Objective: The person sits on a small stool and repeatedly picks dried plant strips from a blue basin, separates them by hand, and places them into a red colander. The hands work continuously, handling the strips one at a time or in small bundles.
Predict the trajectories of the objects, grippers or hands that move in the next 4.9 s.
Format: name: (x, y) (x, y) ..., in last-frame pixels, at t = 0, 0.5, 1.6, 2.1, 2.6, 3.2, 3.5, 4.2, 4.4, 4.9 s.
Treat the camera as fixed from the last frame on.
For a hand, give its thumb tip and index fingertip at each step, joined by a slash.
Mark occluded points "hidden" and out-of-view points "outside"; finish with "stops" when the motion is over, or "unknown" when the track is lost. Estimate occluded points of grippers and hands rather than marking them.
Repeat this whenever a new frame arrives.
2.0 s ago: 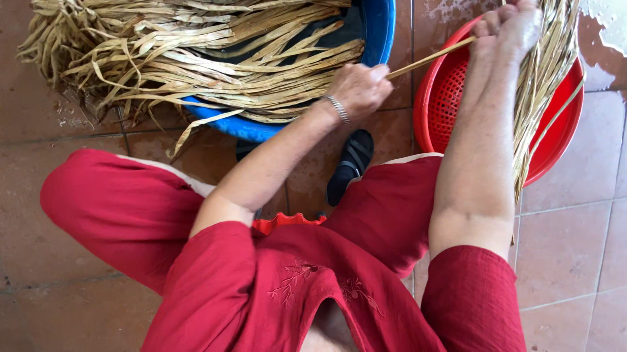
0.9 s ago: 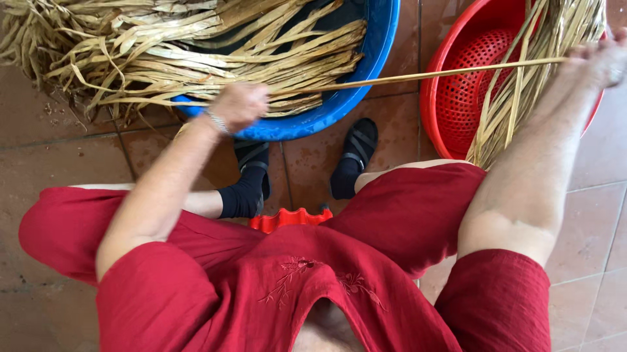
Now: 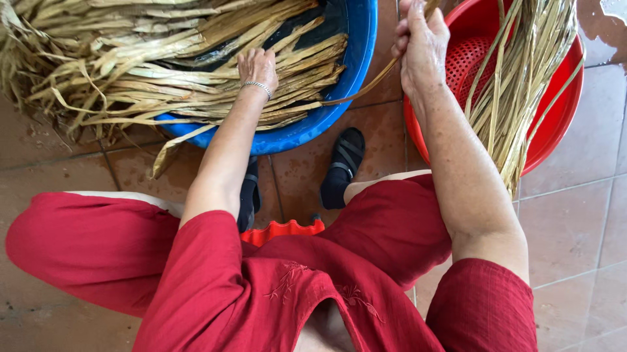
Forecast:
small bunch of dried plant strips: (390, 66) (387, 70) outside (417, 29) (428, 50) (426, 81) (430, 59) (386, 65) (375, 67) (360, 10)
left hand: (270, 64)/(273, 55) (281, 46)/(279, 46) outside/(378, 5) (394, 50)/(387, 49) (361, 92)/(357, 87) (261, 118)/(254, 124) (223, 111)/(222, 107) (275, 50)/(274, 50) (290, 42)/(292, 45) (332, 28)/(339, 26)
right hand: outside/(404, 1) outside/(377, 5) outside outside outside unknown

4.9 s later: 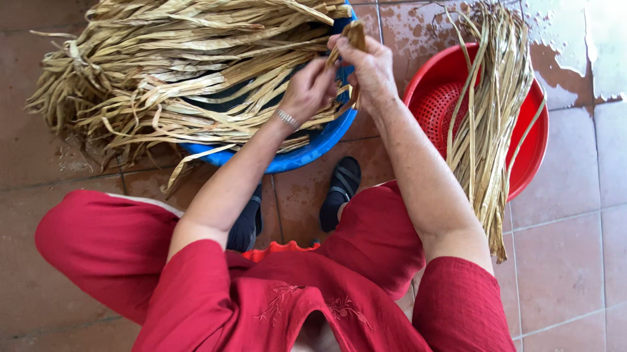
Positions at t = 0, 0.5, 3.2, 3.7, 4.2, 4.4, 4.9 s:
small bunch of dried plant strips: (351, 61) (381, 41) hidden hidden (368, 89) (364, 85) (346, 100)
large bundle of dried plant strips: (186, 78) (186, 78) (199, 97) (183, 96) (162, 95) (219, 54) (219, 54)
left hand: (329, 74)/(335, 73) (372, 52)/(369, 58) (242, 102)/(240, 89) unknown
right hand: (343, 39)/(336, 39) (390, 7)/(384, 7) unknown

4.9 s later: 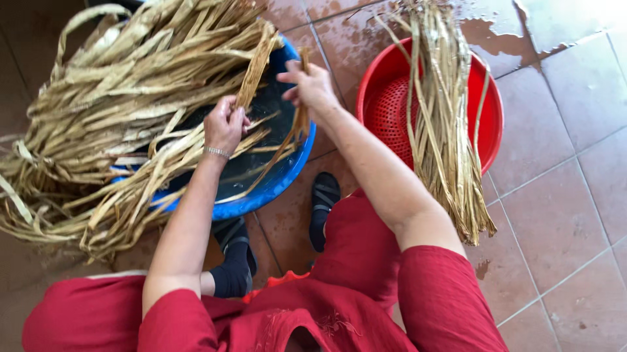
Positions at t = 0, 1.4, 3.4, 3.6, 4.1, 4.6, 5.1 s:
small bunch of dried plant strips: (299, 122) (281, 95) (357, 107) (364, 109) (365, 124) (365, 103) (341, 123)
left hand: (242, 110)/(244, 104) (258, 68)/(267, 77) (273, 178)/(270, 180) (259, 184)/(257, 187) (212, 195)/(210, 195) (235, 137)/(236, 137) (242, 105)/(243, 106)
right hand: (288, 59)/(287, 63) (265, 48)/(254, 56) (447, 48)/(445, 46) (472, 57)/(467, 51) (520, 38)/(513, 44) (430, 47)/(416, 54) (345, 56)/(344, 65)

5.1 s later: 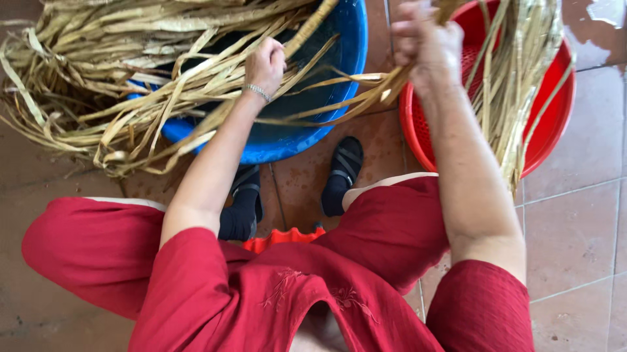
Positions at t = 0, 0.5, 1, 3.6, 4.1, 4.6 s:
small bunch of dried plant strips: (390, 86) (371, 54) (365, 42) (435, 95) (435, 113) hidden
left hand: (281, 39)/(282, 40) (324, 64)/(328, 53) (325, 21)/(328, 11) (274, 158)/(267, 160) (222, 149)/(222, 154) (262, 108)/(252, 98)
right hand: (420, 2)/(414, 14) outside outside unknown

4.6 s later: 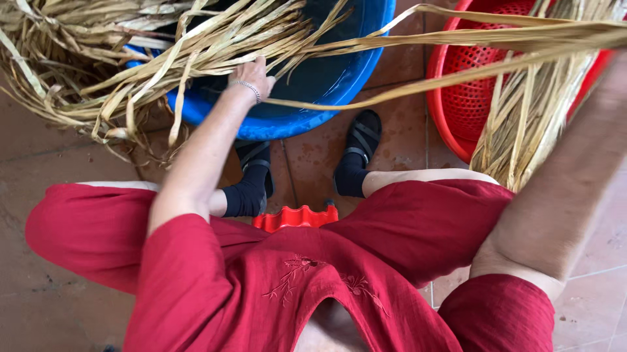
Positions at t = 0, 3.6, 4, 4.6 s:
small bunch of dried plant strips: hidden hidden (454, 50) (424, 32)
left hand: (273, 74)/(262, 63) (251, 96)/(250, 90) unknown

